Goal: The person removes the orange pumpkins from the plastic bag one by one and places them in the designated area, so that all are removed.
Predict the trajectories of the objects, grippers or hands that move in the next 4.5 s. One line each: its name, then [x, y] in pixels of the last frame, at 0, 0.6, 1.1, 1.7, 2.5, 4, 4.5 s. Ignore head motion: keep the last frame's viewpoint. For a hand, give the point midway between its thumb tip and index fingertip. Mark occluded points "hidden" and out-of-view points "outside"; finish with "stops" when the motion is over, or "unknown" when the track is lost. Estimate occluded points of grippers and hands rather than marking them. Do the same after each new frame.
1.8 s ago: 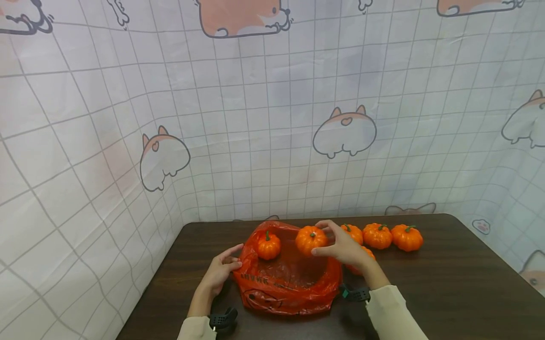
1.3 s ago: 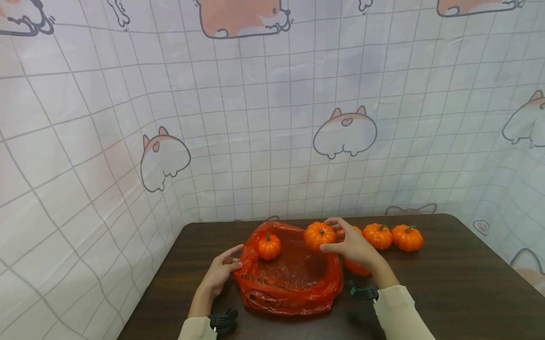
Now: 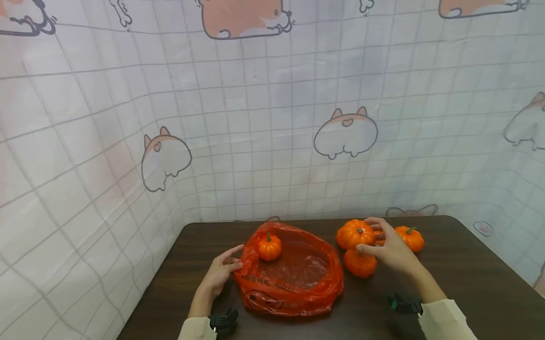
small orange pumpkin: [358, 235] [374, 236] [380, 239] [390, 247] [394, 257] [397, 261] [400, 260]
right hand: [357, 230] [372, 230] [379, 233] [386, 240] [390, 250] [394, 255] [396, 254]

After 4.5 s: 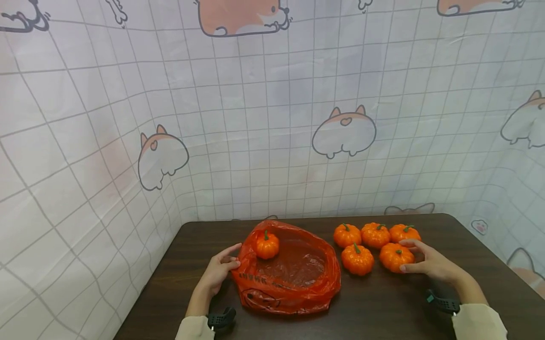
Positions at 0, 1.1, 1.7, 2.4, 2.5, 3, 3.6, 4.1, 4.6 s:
right hand: [393, 252] [393, 238] [354, 229] [296, 258] [292, 259] [277, 246] [270, 241] [268, 241] [267, 244]

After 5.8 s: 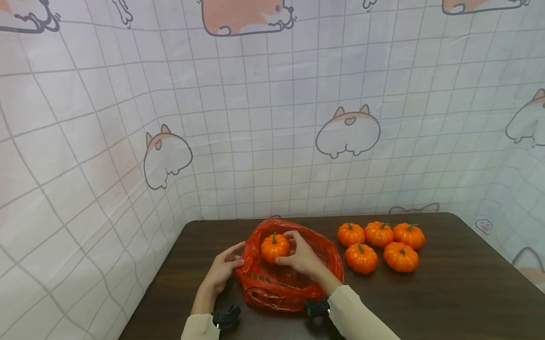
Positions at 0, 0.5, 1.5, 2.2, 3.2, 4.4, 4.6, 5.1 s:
small orange pumpkin: [275, 248] [286, 252] [310, 252] [316, 249] [348, 244] [387, 277] [388, 281] [391, 288]
right hand: [278, 245] [289, 249] [314, 248] [320, 245] [351, 240] [389, 269] [391, 273] [392, 279]

